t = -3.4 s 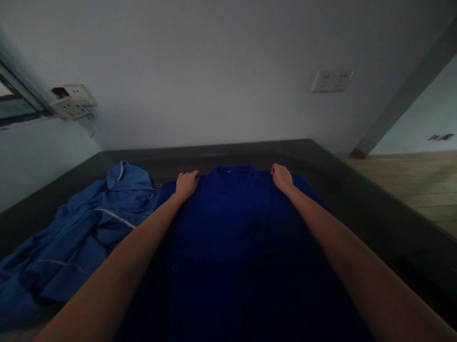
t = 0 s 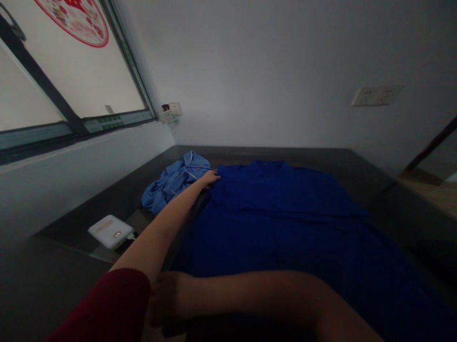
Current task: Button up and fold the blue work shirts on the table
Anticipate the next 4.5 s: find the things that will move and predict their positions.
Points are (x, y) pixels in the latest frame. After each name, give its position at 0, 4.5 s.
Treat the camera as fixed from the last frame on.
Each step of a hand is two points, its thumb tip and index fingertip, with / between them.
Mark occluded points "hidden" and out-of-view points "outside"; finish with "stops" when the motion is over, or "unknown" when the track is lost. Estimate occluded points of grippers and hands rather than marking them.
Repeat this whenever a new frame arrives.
dark blue work shirt with reflective stripe: (278, 242) (336, 253)
left hand: (221, 178)/(220, 179) (356, 200)/(360, 192)
right hand: (152, 314)/(161, 315) outside

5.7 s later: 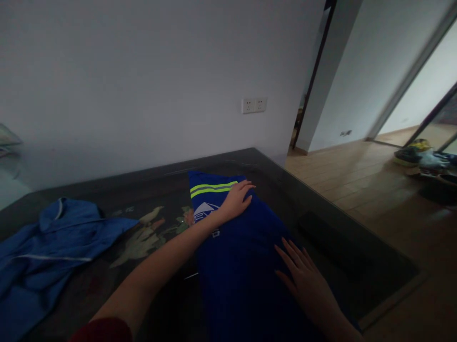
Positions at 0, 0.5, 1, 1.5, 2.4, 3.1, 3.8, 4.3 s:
dark blue work shirt with reflective stripe: (250, 261) (240, 255) (238, 241) (235, 235) (228, 229) (228, 226) (230, 227) (226, 227)
left hand: (249, 198)/(253, 189) (216, 225)/(219, 209) (213, 222)/(213, 205) (207, 194)/(207, 185) (214, 195)/(215, 188) (218, 198)/(218, 192) stops
right hand: (274, 272)/(274, 247) (249, 240)/(247, 223) (230, 191)/(233, 183) (230, 191)/(234, 184) (185, 174)/(194, 178) (183, 177)/(195, 178) (189, 172)/(193, 175) unknown

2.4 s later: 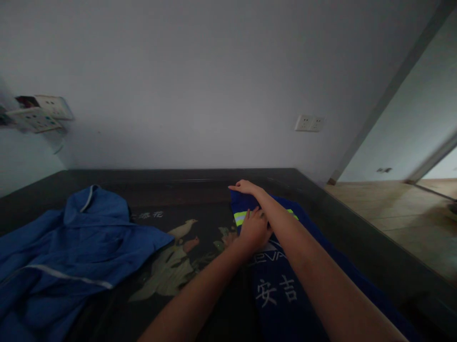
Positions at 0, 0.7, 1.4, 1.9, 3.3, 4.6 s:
left hand: (272, 225)/(270, 214) (280, 232)/(273, 221) stops

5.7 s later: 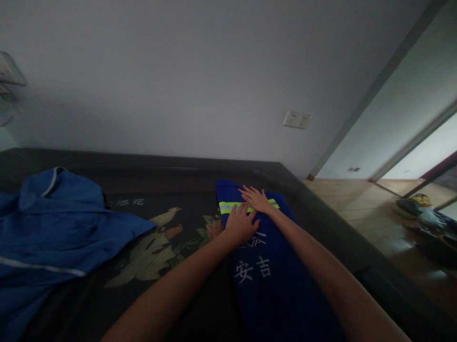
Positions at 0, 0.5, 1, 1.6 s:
dark blue work shirt with reflective stripe: (275, 266) (277, 276) (294, 292) (278, 284)
left hand: (260, 220)/(257, 209) (245, 206)/(246, 199) (229, 202)/(224, 203) (224, 198)/(216, 196)
right hand: (243, 196)/(239, 189) (253, 195)/(249, 188) outside outside/(246, 301)

